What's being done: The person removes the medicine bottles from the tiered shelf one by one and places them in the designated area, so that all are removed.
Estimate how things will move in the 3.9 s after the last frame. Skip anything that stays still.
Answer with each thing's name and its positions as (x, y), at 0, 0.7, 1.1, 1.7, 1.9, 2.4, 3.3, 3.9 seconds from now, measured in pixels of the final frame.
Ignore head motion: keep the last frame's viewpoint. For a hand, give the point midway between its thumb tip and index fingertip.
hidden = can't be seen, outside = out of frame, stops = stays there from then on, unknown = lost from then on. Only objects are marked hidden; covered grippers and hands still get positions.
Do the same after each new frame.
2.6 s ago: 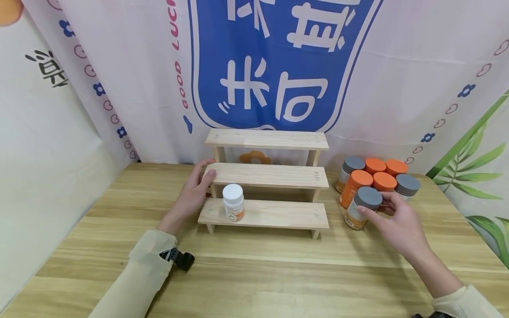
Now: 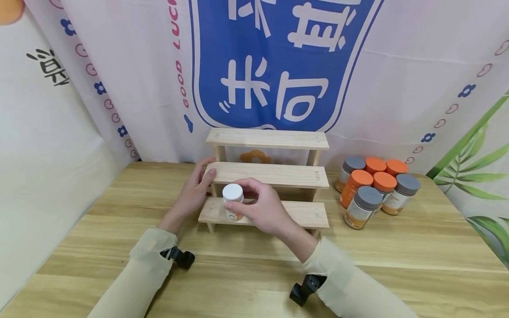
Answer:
small white medicine bottle: (233, 202) (241, 199) (258, 192) (298, 184) (315, 180) (350, 174) (405, 186) (389, 211)
right hand: (221, 194) (229, 192) (248, 186) (289, 177) (304, 173) (343, 164) (398, 176) (381, 201)

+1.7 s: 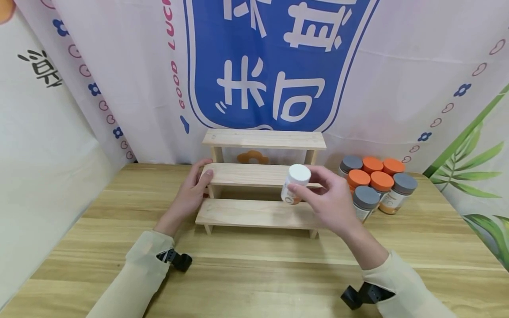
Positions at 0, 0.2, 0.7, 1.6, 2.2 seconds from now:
small white medicine bottle: (295, 185) (312, 181) (347, 174) (402, 185) (387, 210)
right hand: (286, 178) (302, 174) (340, 164) (395, 176) (379, 201)

